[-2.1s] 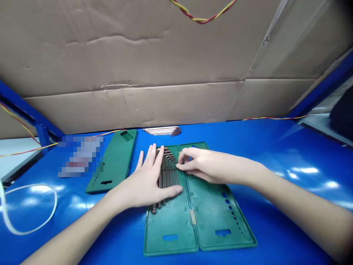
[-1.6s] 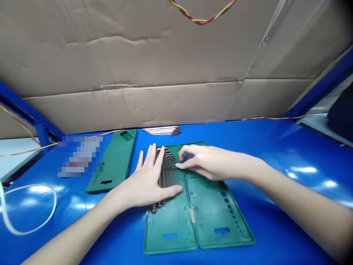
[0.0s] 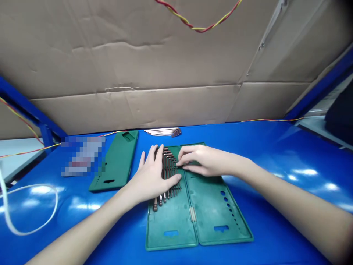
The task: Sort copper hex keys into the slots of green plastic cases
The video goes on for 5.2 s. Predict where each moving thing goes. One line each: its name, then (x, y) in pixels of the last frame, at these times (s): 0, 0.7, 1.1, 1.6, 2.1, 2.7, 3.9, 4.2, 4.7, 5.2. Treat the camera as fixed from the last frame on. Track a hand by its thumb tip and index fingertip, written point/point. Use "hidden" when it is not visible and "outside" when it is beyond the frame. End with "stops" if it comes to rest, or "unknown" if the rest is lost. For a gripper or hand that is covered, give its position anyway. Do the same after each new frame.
green plastic hex key case: (190, 197) (190, 197) (198, 191) (185, 192) (183, 185) (194, 189) (231, 144) stops
green plastic hex key case: (117, 160) (117, 160) (117, 160) (117, 160) (117, 160) (118, 161) (168, 177) (184, 176) (187, 176) (185, 180)
left hand: (180, 175)/(164, 145) (153, 208)/(158, 150) (164, 204)/(163, 147) (155, 153)/(155, 140) (164, 166)/(165, 147) (136, 154)/(125, 141) (149, 180)/(153, 150) (163, 191)/(164, 152) (165, 196)/(168, 151) (154, 198)/(155, 150)
right hand: (186, 168)/(178, 170) (199, 145)/(203, 145) (200, 124)/(202, 129) (183, 162)/(172, 154) (178, 210)/(165, 203) (172, 200)/(166, 166) (179, 178)/(170, 157) (183, 172)/(167, 158) (187, 173)/(162, 166) (194, 140)/(191, 147)

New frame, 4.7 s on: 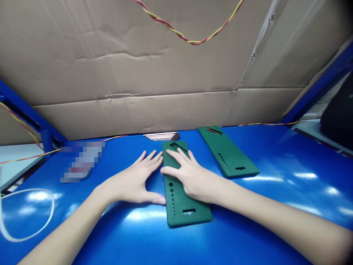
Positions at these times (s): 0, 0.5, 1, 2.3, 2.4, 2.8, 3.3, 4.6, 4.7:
green plastic hex key case: (184, 182) (182, 185) (184, 183) (195, 184) stops
largest copper hex key: hidden hidden hidden (160, 133) (159, 134) (159, 134) (159, 132) (163, 167) (163, 167)
left hand: (164, 202)/(167, 156) (153, 204)/(154, 155) (154, 200)/(156, 155) (164, 198)/(164, 156) (164, 198)/(164, 156) unknown
right hand: (186, 178)/(161, 171) (192, 145)/(189, 151) (211, 163)/(194, 149) (174, 132)/(173, 132) (170, 132)/(171, 133) (169, 133)/(170, 134) (168, 132)/(169, 132) (163, 145)/(165, 143) (166, 140)/(165, 143)

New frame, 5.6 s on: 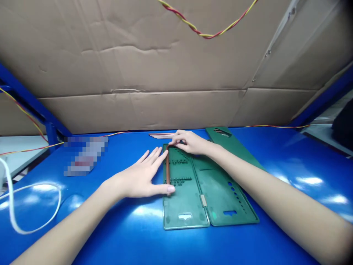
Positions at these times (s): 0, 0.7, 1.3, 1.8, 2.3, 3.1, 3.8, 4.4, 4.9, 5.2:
copper hex key: hidden hidden (163, 135) (166, 122) (175, 158) (170, 168) (171, 169) (171, 171) stops
left hand: (173, 191)/(167, 151) (167, 190)/(162, 150) (168, 192)/(166, 154) (167, 192)/(165, 153) (167, 196)/(165, 152) (171, 188)/(167, 153) (175, 189)/(171, 155) (177, 190)/(170, 155) (173, 188)/(170, 155) (174, 190)/(175, 155)
right hand: (174, 145)/(169, 147) (183, 133)/(179, 131) (174, 135)/(174, 134) (177, 118)/(180, 118) (175, 141)/(177, 135) (176, 145)/(173, 145) (178, 148)/(172, 149) (180, 151)/(171, 153) (179, 144)/(172, 145) (177, 133)/(174, 131)

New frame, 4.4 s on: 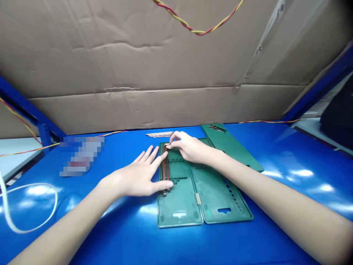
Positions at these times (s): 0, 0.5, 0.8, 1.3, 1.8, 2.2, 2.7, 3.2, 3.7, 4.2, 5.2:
copper hex key: hidden hidden (160, 132) (160, 131) (174, 143) (172, 166) stops
left hand: (174, 185)/(166, 152) (170, 184)/(167, 152) (171, 186)/(172, 151) (169, 187)/(170, 151) (170, 189)/(167, 149) (169, 190)/(166, 150) (176, 178)/(171, 149) (178, 177)/(171, 151) (176, 180)/(172, 152) unknown
right hand: (177, 148)/(167, 150) (175, 141)/(168, 142) (174, 131)/(171, 129) (170, 131)/(171, 130) (181, 127)/(180, 127) (171, 148)/(169, 148) (173, 146)/(172, 146) (174, 147)/(171, 149) (174, 147)/(170, 147) (175, 147)/(171, 147) (172, 120)/(174, 119)

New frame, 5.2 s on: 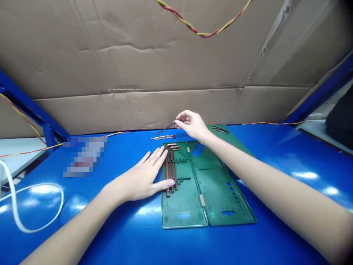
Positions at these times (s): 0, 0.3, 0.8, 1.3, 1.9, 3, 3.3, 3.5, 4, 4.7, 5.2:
green plastic hex key case: (200, 184) (199, 184) (199, 185) (199, 184) (199, 182) (199, 181) (199, 181) (198, 181) (197, 182) (190, 184) (190, 185)
copper hex key: (167, 128) (181, 155) (180, 167) (180, 167) (180, 168) (181, 166) (181, 166) (180, 167) (172, 171) stops
thin copper hex key: hidden hidden hidden hidden hidden hidden hidden hidden hidden (162, 136) (179, 153)
left hand: (173, 183)/(170, 152) (173, 186)/(170, 151) (179, 184)/(172, 150) (182, 183)/(176, 151) (182, 181)/(177, 152) (181, 176)/(176, 153) (181, 175)/(176, 152) (180, 174)/(176, 152) (179, 178)/(177, 153) (171, 181)/(170, 153) (171, 190)/(164, 151)
right hand: (175, 122)/(177, 120) (181, 139)/(178, 136) (176, 153)/(173, 151) (180, 150)/(178, 151) (179, 149)/(178, 148) (180, 148)/(179, 149) (181, 149)/(177, 150) (182, 151)/(178, 150) (186, 144)/(182, 141) (171, 135)/(172, 135) (180, 139)/(177, 136)

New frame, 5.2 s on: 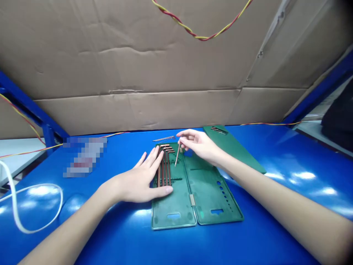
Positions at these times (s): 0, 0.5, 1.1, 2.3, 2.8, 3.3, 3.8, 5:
thin copper hex key: (178, 153) (172, 168) (171, 169) stops
thin copper hex key: hidden hidden hidden (163, 139) (164, 138) (180, 153) (174, 169) (175, 169)
left hand: (171, 189)/(164, 151) (174, 180)/(167, 150) (175, 180)/(169, 151) (175, 182)/(172, 155) unknown
right hand: (179, 139)/(177, 136) (170, 154)/(168, 151) (176, 152)/(173, 153) (176, 138)/(172, 136) (172, 135)/(172, 136) (180, 140)/(181, 138) (172, 155)/(173, 153) (179, 153)/(175, 154)

